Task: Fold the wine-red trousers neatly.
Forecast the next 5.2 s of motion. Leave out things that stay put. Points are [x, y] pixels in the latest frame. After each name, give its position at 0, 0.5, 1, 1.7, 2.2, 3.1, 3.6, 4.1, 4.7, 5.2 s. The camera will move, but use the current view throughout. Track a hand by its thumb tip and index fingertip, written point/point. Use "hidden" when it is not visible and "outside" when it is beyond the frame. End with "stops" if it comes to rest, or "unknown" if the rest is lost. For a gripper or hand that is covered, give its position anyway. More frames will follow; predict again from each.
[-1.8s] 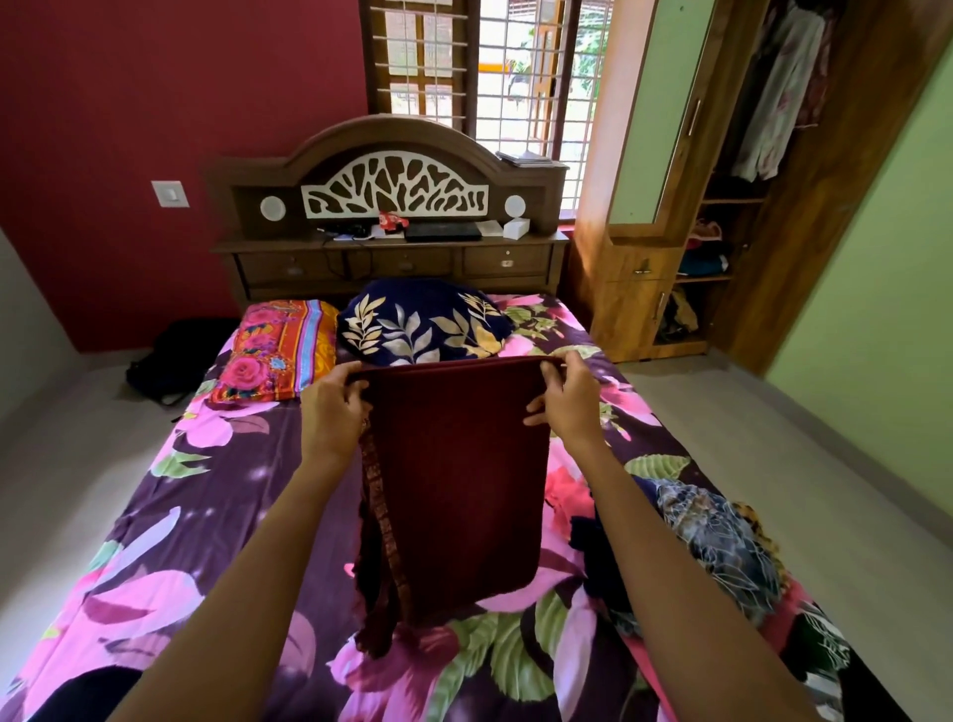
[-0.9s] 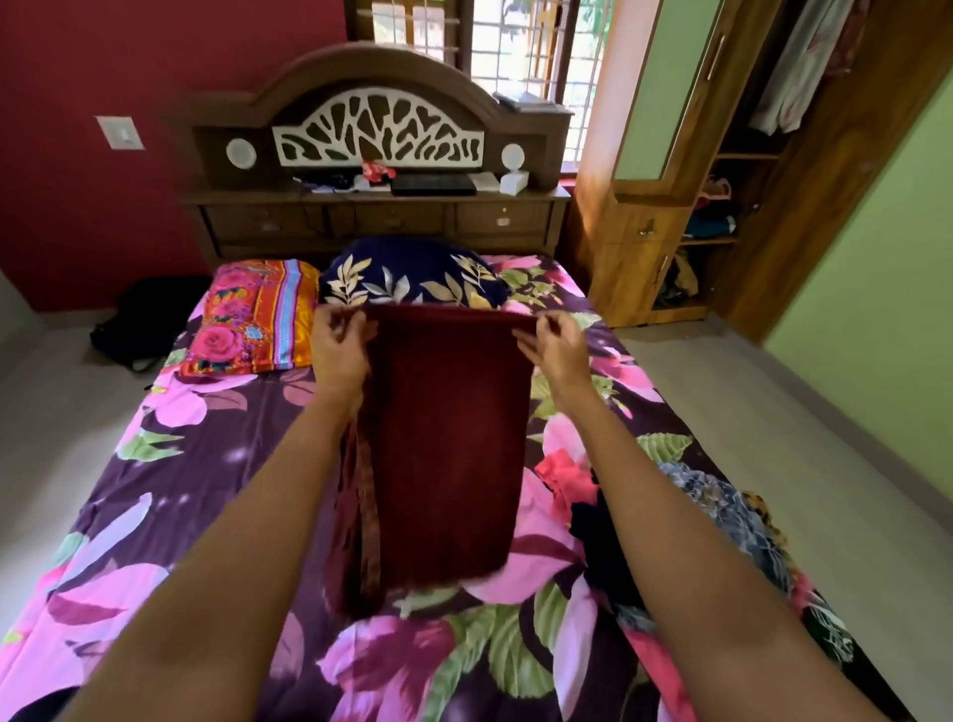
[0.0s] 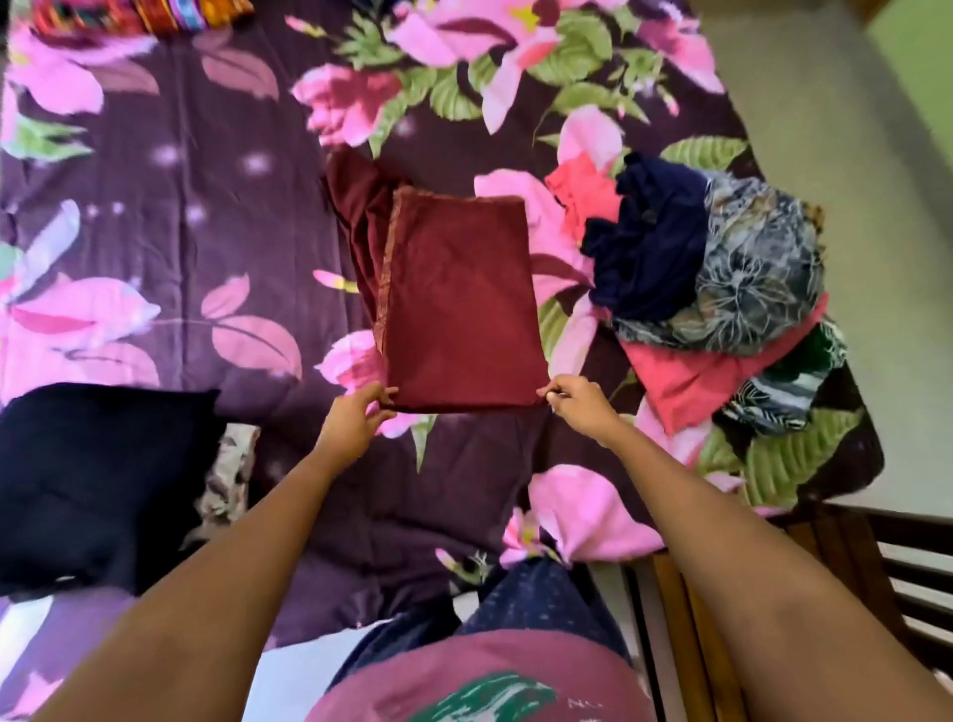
wine-red trousers with gold trim: [453, 295] [455, 361] [448, 355] [443, 345] [442, 339] [443, 329] [466, 371] stops
left hand: [387, 417]/[387, 411] [393, 518]/[399, 509] [410, 430]/[405, 425] [362, 308]/[353, 308] [369, 291]/[363, 297] [423, 298]/[446, 278] [451, 363]/[480, 345] [398, 365]/[408, 333] [414, 381]/[419, 361] [430, 363]/[424, 336]
right hand: [553, 398]/[541, 401] [546, 499]/[539, 506] [467, 424]/[471, 406] [408, 298]/[406, 283] [411, 314]/[411, 290] [494, 285]/[473, 289] [495, 344]/[506, 332] [515, 354]/[526, 348] [555, 339]/[557, 337] [555, 342]/[557, 341]

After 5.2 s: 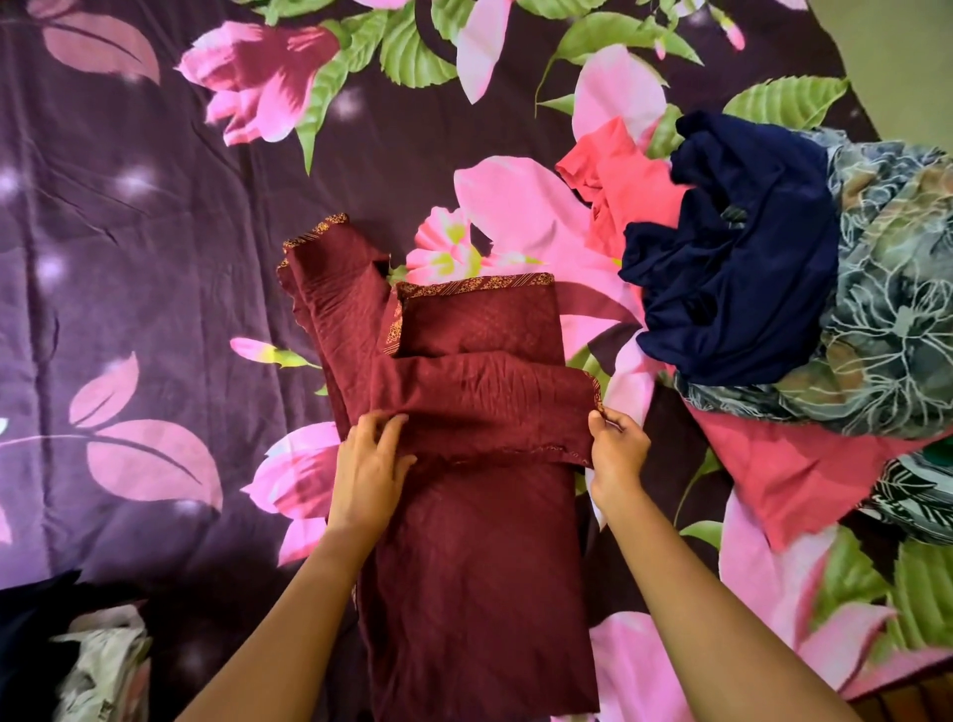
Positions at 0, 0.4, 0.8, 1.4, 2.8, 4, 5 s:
wine-red trousers with gold trim: [465, 479] [463, 479] [457, 478] [467, 471] [478, 477] [463, 481] [425, 461]
left hand: [408, 468]/[396, 428] [437, 477]/[383, 375] [440, 487]/[390, 378] [468, 435]/[449, 399] [522, 445]/[492, 365] [465, 424]/[466, 382] [350, 375]/[345, 369]
right hand: [592, 417]/[594, 410] [569, 405]/[573, 396] [477, 421]/[480, 387] [538, 374]/[564, 392] [568, 387]/[574, 384] [483, 458]/[485, 429] [414, 420]/[424, 373]

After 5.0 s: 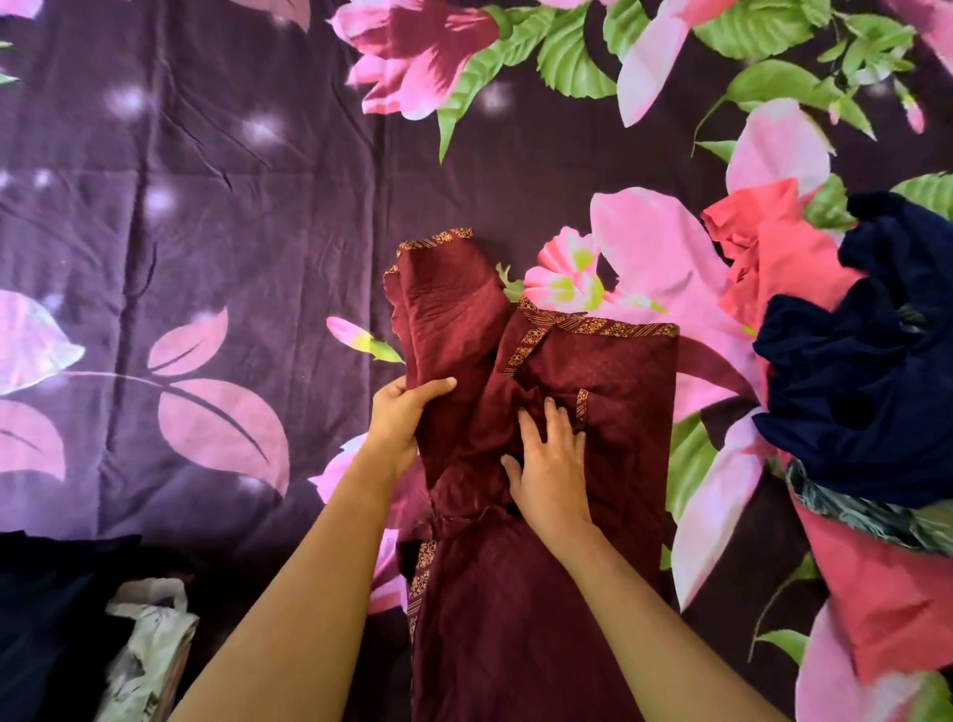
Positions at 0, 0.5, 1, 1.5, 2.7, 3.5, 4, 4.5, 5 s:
wine-red trousers with gold trim: [514, 499] [513, 506] [549, 515] [550, 518] [539, 508] [546, 508] [556, 568] [559, 588] [553, 563]
left hand: [455, 389]/[450, 381] [426, 306]/[439, 307] [510, 501]/[540, 459] [539, 457]/[538, 357] [470, 669]/[492, 594] outside/[501, 661] outside [474, 674]/[484, 632] outside/[479, 697]
right hand: [505, 450]/[523, 402] [505, 451]/[522, 403] [659, 430]/[629, 435] [609, 486]/[641, 469] [568, 670]/[570, 586] outside/[561, 673] outside [662, 674]/[626, 624] [588, 707]/[596, 665]

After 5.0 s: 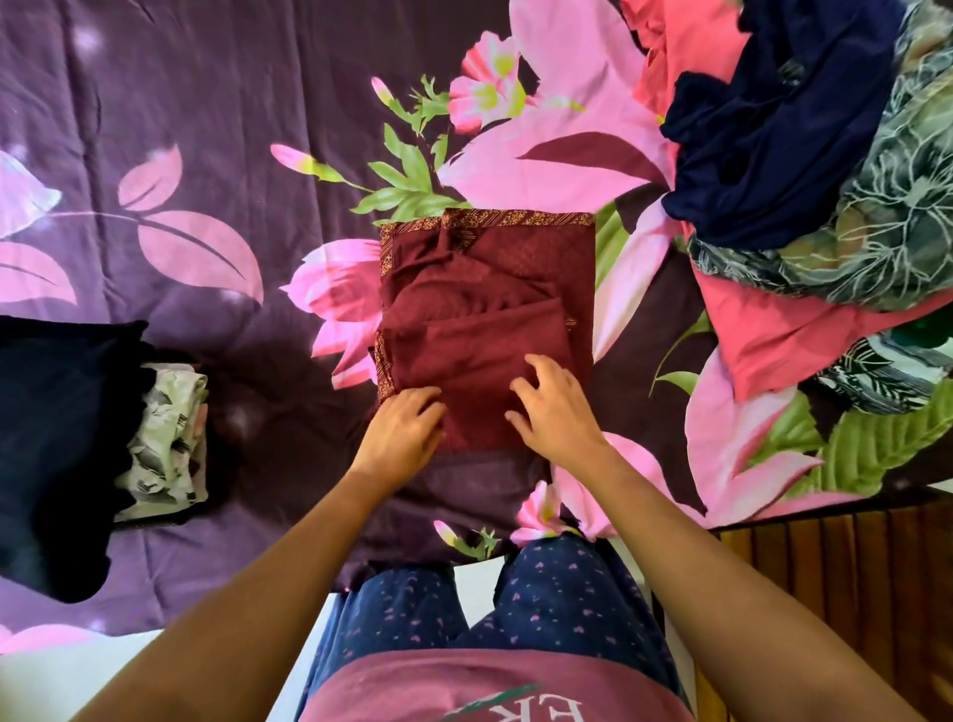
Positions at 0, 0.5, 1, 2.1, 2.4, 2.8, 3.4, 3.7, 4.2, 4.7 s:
wine-red trousers with gold trim: [485, 327] [481, 332] [486, 339] [487, 331] [490, 337] [449, 298] [298, 239] [236, 182] [188, 186] [136, 176]
left hand: [436, 436]/[433, 424] [420, 363]/[380, 316] [408, 350]/[389, 345] [435, 312]/[411, 321] [437, 317]/[411, 311] [319, 291]/[286, 280] outside outside outside [173, 261]/[175, 221]
right hand: [518, 427]/[524, 399] [534, 333]/[561, 295] [563, 319]/[565, 314] [534, 292]/[559, 302] [507, 314]/[538, 279] [422, 288]/[449, 233] [121, 232]/[163, 162] [58, 191]/[51, 107] [57, 177]/[50, 81] [285, 252]/[346, 217]

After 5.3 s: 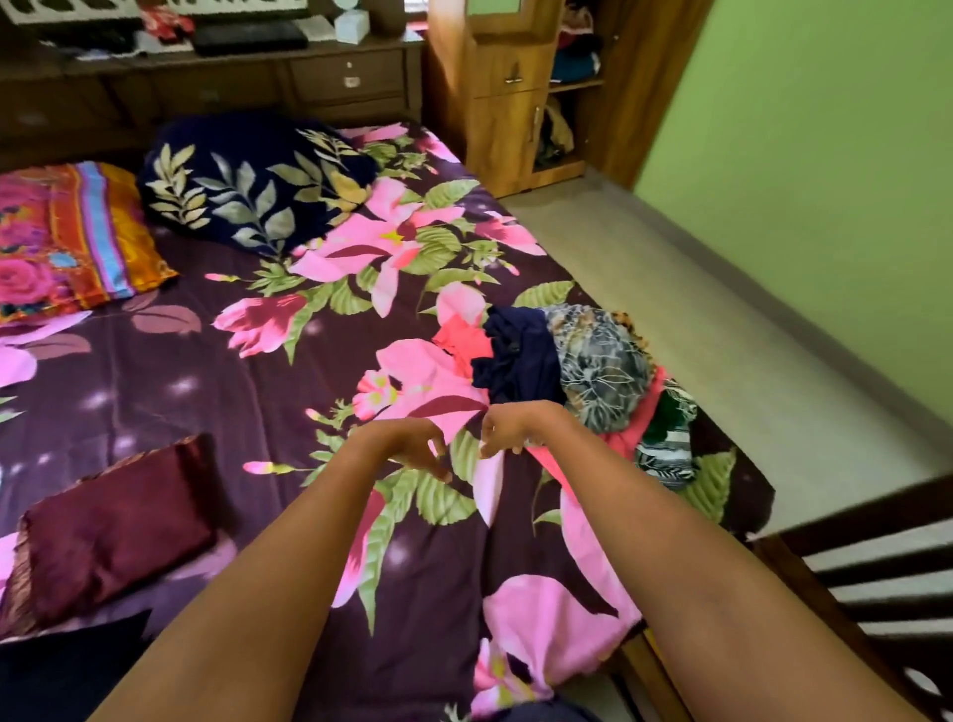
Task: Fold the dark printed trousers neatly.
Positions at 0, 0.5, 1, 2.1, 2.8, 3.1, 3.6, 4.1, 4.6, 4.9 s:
dark floral-printed trousers: [599, 368] [591, 365] [576, 385] [576, 364] [496, 323] [418, 362] [330, 403] [333, 353] [336, 370] [348, 333]
left hand: [453, 475]/[447, 451] [569, 415]/[558, 399] [585, 374]/[570, 368] [585, 282]/[583, 297] [441, 186]/[450, 208] [328, 140]/[347, 162] [239, 197]/[227, 186] [173, 116]/[197, 145] [239, 251]/[208, 247] [197, 219]/[199, 237]
right hand: [483, 455]/[501, 450] [608, 402]/[615, 401] [632, 374]/[637, 367] [666, 273]/[654, 283] [569, 159]/[554, 176] [363, 170]/[409, 125] [221, 118]/[262, 158] [272, 162]/[275, 103] [277, 108]/[271, 104] [373, 44]/[375, 39]

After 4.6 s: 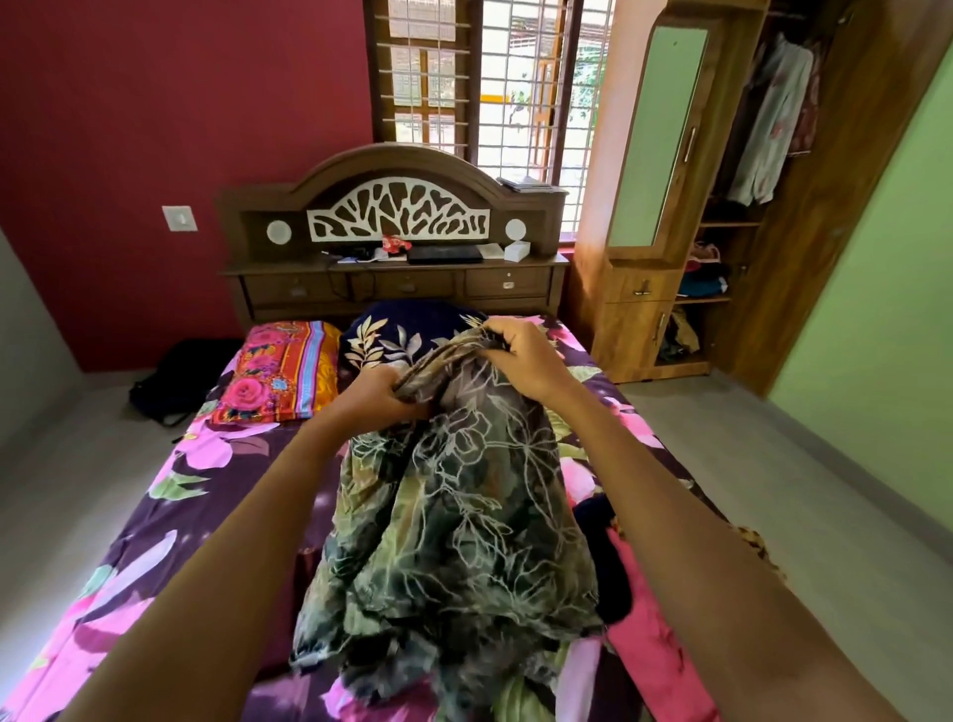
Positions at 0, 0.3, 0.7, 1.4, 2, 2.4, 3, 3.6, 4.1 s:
dark floral-printed trousers: [454, 521] [472, 488] [443, 527] [471, 534] [476, 500] [462, 494] [464, 539] [485, 482] [466, 474]
left hand: [426, 419]/[410, 415] [406, 393]/[405, 406] [483, 390]/[478, 376] [484, 351]/[491, 329] [408, 409]/[426, 442] [391, 353]/[406, 363] [394, 428]/[386, 408] [340, 340]/[336, 338] [308, 321]/[305, 326]
right hand: [480, 341]/[477, 337] [547, 307]/[548, 303] [447, 404]/[455, 394] [473, 379]/[456, 398] [566, 298]/[515, 319] [557, 356]/[554, 364] [560, 434]/[568, 413] [611, 346]/[618, 359] [605, 342]/[617, 364]

